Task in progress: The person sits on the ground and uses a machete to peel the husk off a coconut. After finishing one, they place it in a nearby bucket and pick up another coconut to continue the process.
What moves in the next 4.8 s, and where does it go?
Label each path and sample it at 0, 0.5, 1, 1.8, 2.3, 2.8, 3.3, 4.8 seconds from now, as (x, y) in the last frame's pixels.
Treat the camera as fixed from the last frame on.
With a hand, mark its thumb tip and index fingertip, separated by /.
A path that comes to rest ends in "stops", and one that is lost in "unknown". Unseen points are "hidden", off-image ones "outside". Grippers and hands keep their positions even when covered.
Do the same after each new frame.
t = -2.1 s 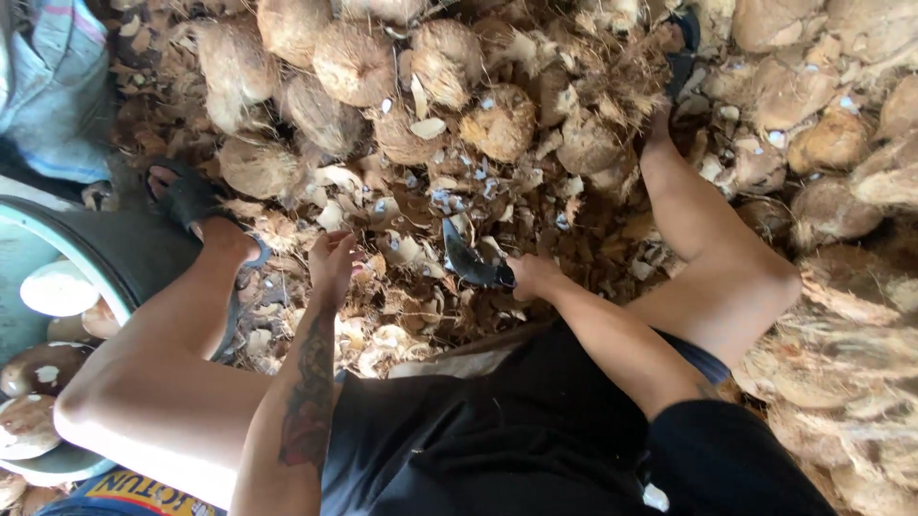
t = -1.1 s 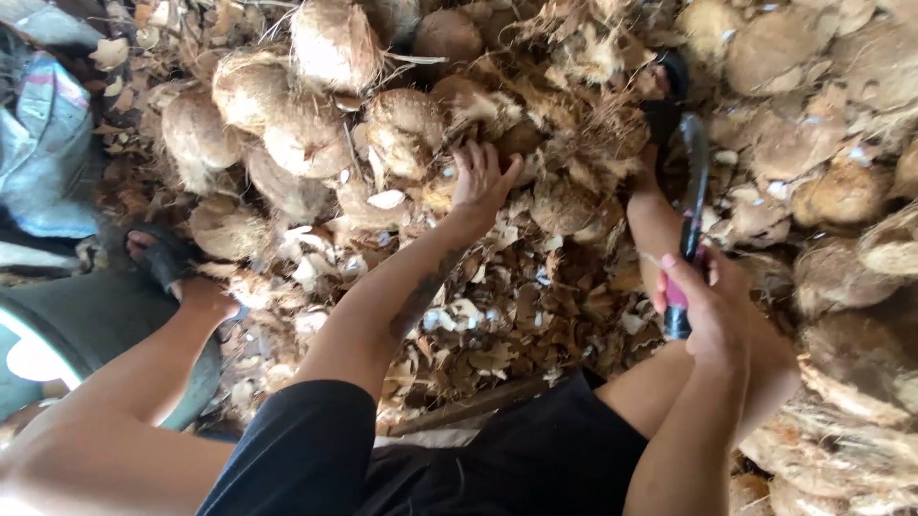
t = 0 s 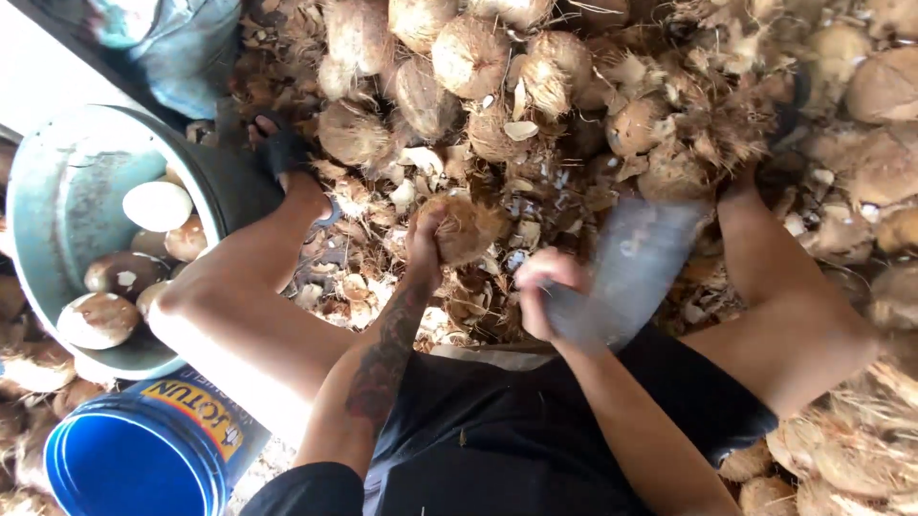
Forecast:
curved machete: (617, 280) (567, 273) (539, 245) (549, 240) (556, 237) stops
brown coconut: (459, 229) (461, 229) (462, 228) (460, 222) (502, 261) (484, 262) hidden hidden
tuft of husk fiber: hidden hidden hidden hidden (522, 191) (664, 177) (621, 191) hidden
left hand: (451, 197)/(435, 199) (448, 203)/(428, 204) (450, 208)/(424, 208) (434, 208)/(453, 198) (520, 292)/(511, 241) (501, 284)/(481, 237) (588, 220)/(590, 190) outside
right hand: (526, 279)/(524, 279) (512, 287)/(496, 278) (513, 286)/(513, 291) (511, 231)/(518, 229) (532, 212)/(520, 218) (645, 196)/(662, 193) (622, 216)/(632, 209) outside

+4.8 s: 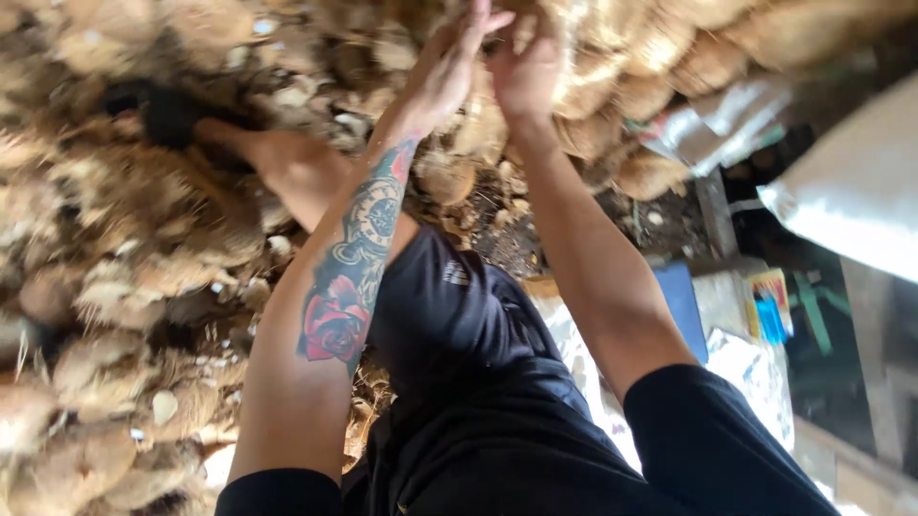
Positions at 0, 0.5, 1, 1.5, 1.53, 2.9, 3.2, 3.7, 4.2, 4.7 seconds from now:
curved machete: (268, 403) (268, 403) (268, 403) (303, 359) (304, 358) outside outside outside outside outside
brown coconut: hidden hidden (309, 452) (302, 431) (301, 430) (266, 504) (264, 512) (264, 508) (274, 495) (276, 497)
left hand: (478, 9)/(510, 12) (15, 288)/(39, 258) (262, 439)/(253, 443) (339, 405)/(283, 424) (338, 406)/(283, 424) outside/(253, 479) outside/(252, 486) outside/(249, 483) outside/(266, 464) outside/(259, 466)
right hand: (508, 12)/(515, 1) (125, 181)/(145, 175) (303, 384)/(316, 378) (349, 354)/(344, 321) (349, 356)/(346, 325) (363, 477)/(354, 481) outside (352, 515)/(357, 515) (358, 507)/(368, 505) (370, 482)/(382, 465)

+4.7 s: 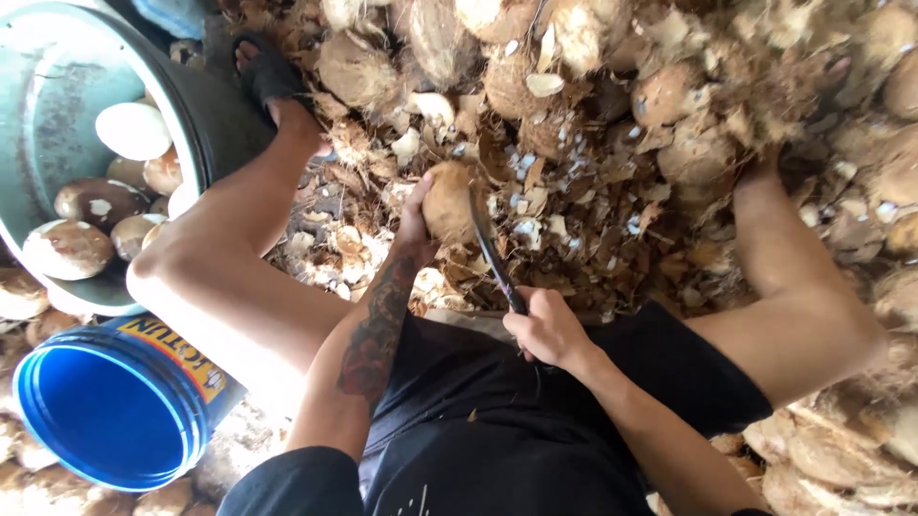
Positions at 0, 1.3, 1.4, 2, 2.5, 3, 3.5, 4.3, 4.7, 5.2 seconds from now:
curved machete: (491, 255) (685, 274) (639, 374) (558, 230) (494, 255) (570, 278) (685, 417) (507, 265) (717, 366) (524, 283)
brown coconut: (452, 202) (443, 185) (440, 187) (441, 192) (440, 195) (443, 201) (444, 207) (439, 195) (445, 200) (452, 193)
left hand: (433, 163)/(454, 166) (400, 158)/(443, 149) (402, 158)/(441, 154) (387, 166)/(441, 160) (402, 178)/(430, 160) (404, 170)/(436, 161) (408, 171)/(441, 168) (398, 173)/(428, 158) (419, 178)/(429, 160) (418, 187)/(440, 166)
right hand: (501, 326)/(517, 338) (529, 327)/(535, 329) (514, 315)/(523, 320) (517, 295)/(525, 307) (514, 312)/(519, 323) (512, 313)/(520, 320) (521, 335)/(529, 341) (506, 307)/(512, 314) (524, 325)/(536, 335) (509, 356)/(518, 358)

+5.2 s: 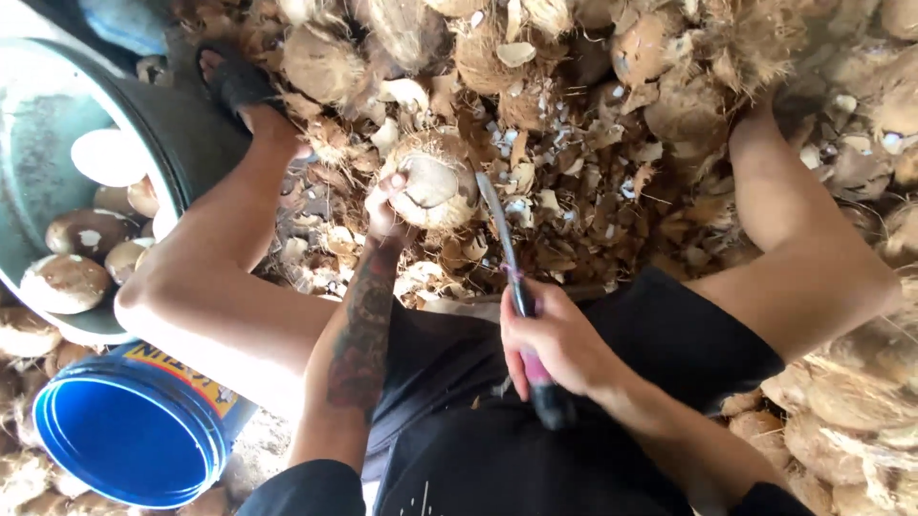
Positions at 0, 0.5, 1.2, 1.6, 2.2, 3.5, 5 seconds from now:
curved machete: (511, 265) (512, 248) (499, 241) (736, 409) (720, 395) (743, 475) (514, 248)
brown coconut: (432, 181) (430, 179) (433, 181) (426, 179) (437, 196) (430, 205) (416, 200)
left hand: (397, 179)/(418, 155) (389, 151)/(425, 138) (409, 163)/(431, 151) (397, 165)/(418, 151) (412, 166)/(431, 163) (402, 188)/(434, 187) (376, 162)/(417, 154)
right hand: (502, 341)/(511, 343) (512, 293)/(516, 301) (509, 303)/(518, 311) (534, 334)/(538, 338) (511, 296)/(518, 302) (552, 372)/(558, 371) (524, 297)/(530, 306)

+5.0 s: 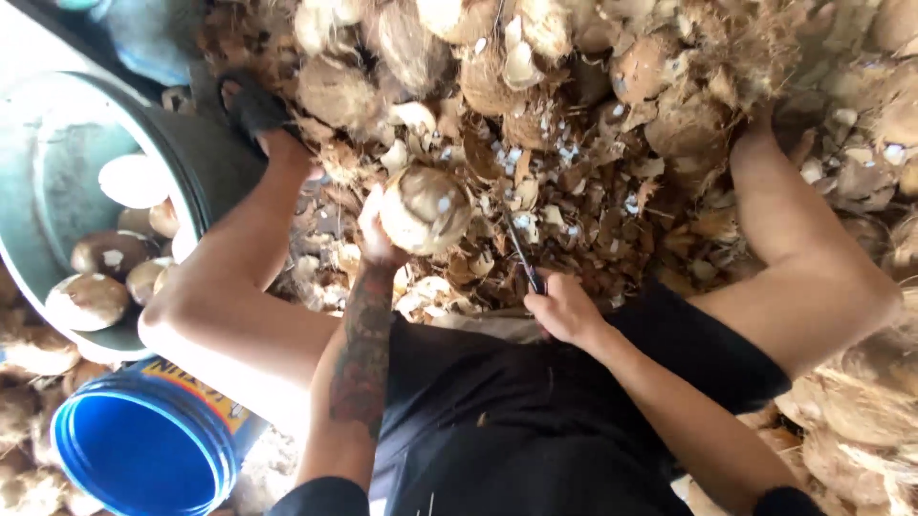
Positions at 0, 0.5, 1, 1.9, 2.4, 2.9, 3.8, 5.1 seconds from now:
curved machete: (522, 255) (509, 262) (689, 391) (514, 231) (494, 249) (518, 268) (547, 273) (637, 273)
brown coconut: (426, 209) (433, 212) (435, 201) (424, 188) (436, 191) (432, 190) (435, 194) (429, 210)
left hand: (387, 172)/(427, 165) (390, 163)/(427, 164) (413, 181)/(436, 178) (389, 170)/(410, 159) (406, 191)/(423, 171) (398, 184)/(417, 167) (402, 184)/(426, 165) (391, 182)/(427, 171)
right hand: (532, 303)/(538, 312) (525, 309)/(535, 312) (521, 319)/(534, 327) (521, 304)/(526, 310) (508, 320)/(515, 322) (518, 304)/(517, 310) (532, 380)/(542, 367) (531, 312)/(540, 332)

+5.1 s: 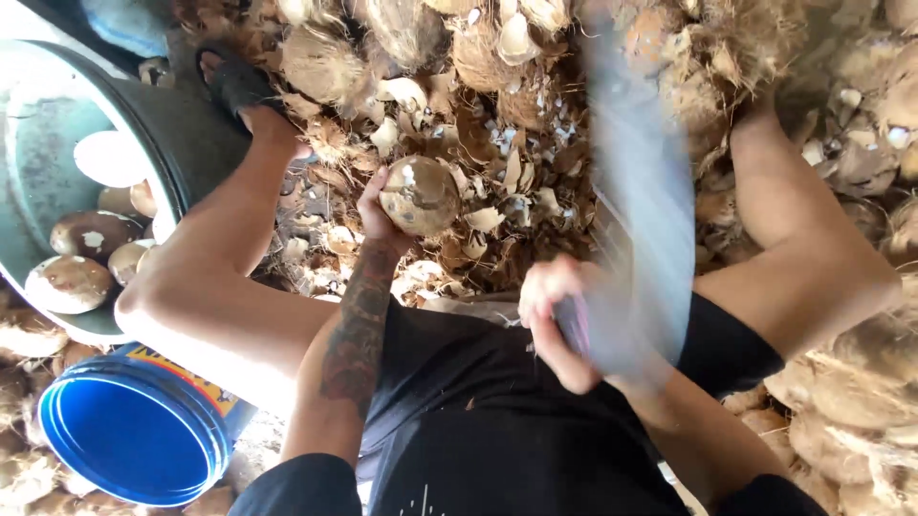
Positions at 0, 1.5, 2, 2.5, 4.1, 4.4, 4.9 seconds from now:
curved machete: (631, 265) (512, 244) (646, 353) (568, 274) (476, 228) (520, 209) (499, 223)
brown coconut: (419, 196) (427, 181) (417, 182) (416, 183) (414, 175) (413, 177) (403, 189)
left hand: (379, 168)/(416, 156) (391, 152)/(425, 154) (381, 151)/(413, 152) (382, 149)/(414, 146) (372, 156)/(400, 134) (367, 165)/(399, 148) (377, 160)/(408, 155)
right hand: (522, 305)/(531, 326) (546, 306)/(542, 308) (505, 298)/(516, 304) (487, 326)/(497, 337) (502, 301)/(508, 300) (490, 295)/(493, 288) (512, 290)/(515, 292)

